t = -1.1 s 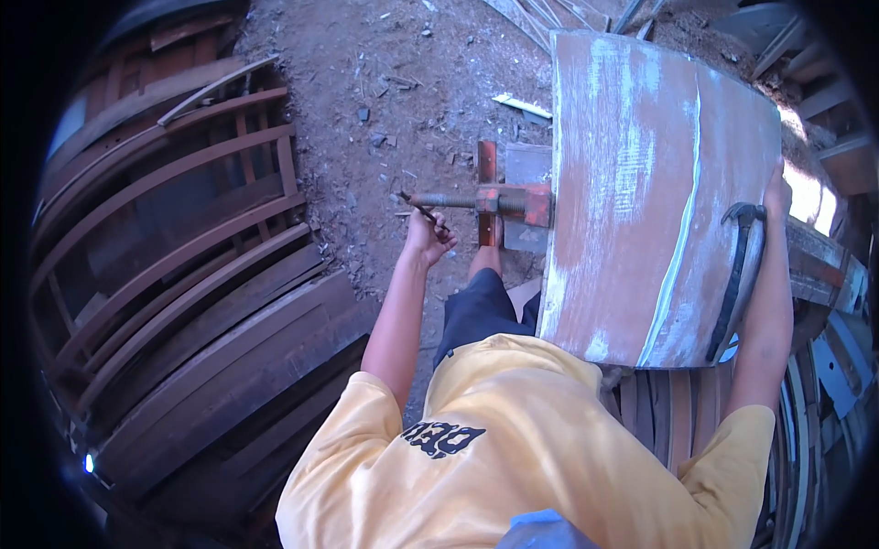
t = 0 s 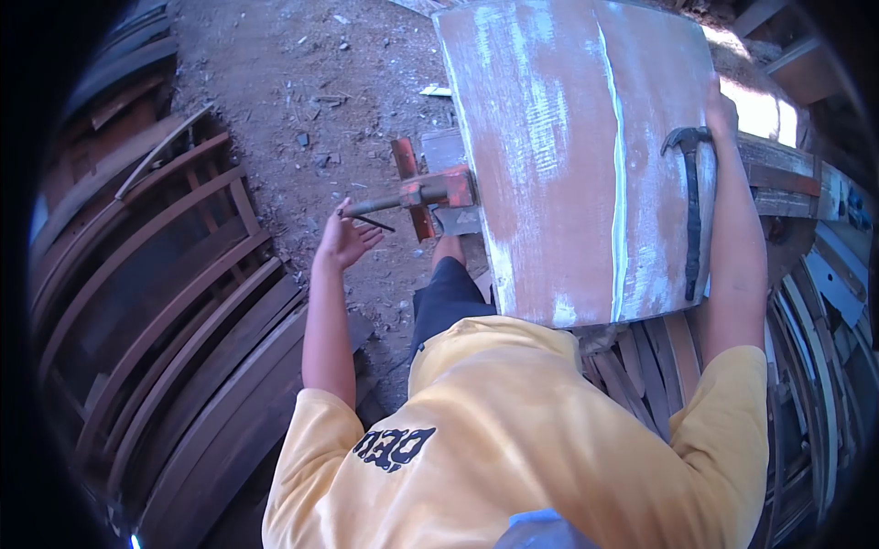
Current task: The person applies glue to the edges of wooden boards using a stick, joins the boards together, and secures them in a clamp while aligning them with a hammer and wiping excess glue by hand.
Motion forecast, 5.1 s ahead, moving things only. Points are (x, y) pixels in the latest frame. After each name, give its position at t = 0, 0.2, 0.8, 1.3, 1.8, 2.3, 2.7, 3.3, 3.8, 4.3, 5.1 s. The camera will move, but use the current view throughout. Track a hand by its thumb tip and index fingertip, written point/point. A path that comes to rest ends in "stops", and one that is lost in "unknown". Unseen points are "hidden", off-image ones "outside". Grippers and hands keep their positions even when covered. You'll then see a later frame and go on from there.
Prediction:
black claw hammer: (692, 206) (692, 206) (692, 206) (692, 206) (717, 216) (718, 231) (661, 231) (665, 234) (657, 329) (514, 339) (421, 299)
left hand: (343, 197)/(365, 209) (369, 204)/(394, 219) (376, 210)/(389, 215) (326, 166)/(327, 154) (586, 160)/(568, 116) (588, 160)/(567, 113) (586, 165)/(567, 118) (586, 152)/(566, 105) (585, 158)/(564, 116) (585, 139)/(555, 99) (579, 114)/(565, 101)
right hand: (710, 72)/(708, 95) (710, 73)/(708, 95) (712, 74)/(713, 97) (724, 128)/(733, 131) (706, 235)/(716, 221) (702, 253)/(722, 228) (649, 265)/(672, 232) (658, 258)/(677, 228) (632, 341)/(662, 332) (502, 343)/(504, 342) (412, 307)/(416, 308)

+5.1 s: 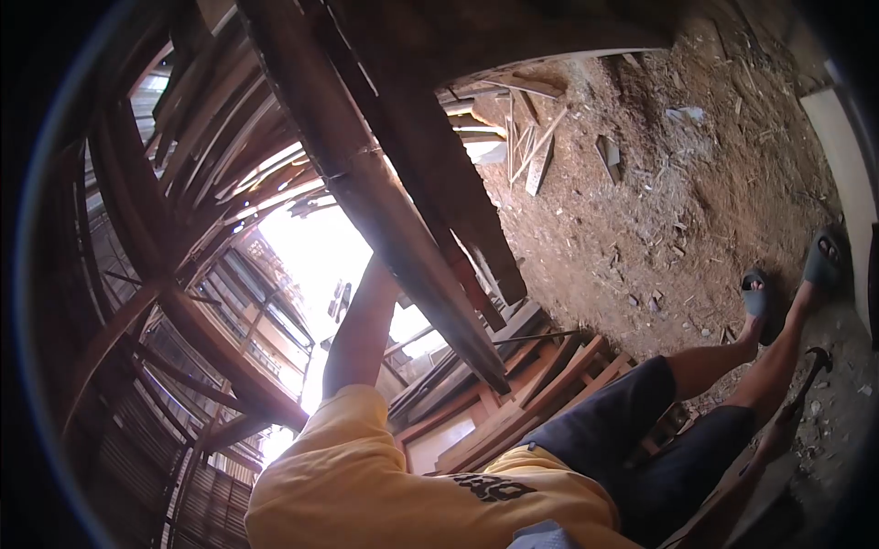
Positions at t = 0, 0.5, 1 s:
black claw hammer: (802, 393) (808, 374) (814, 373)

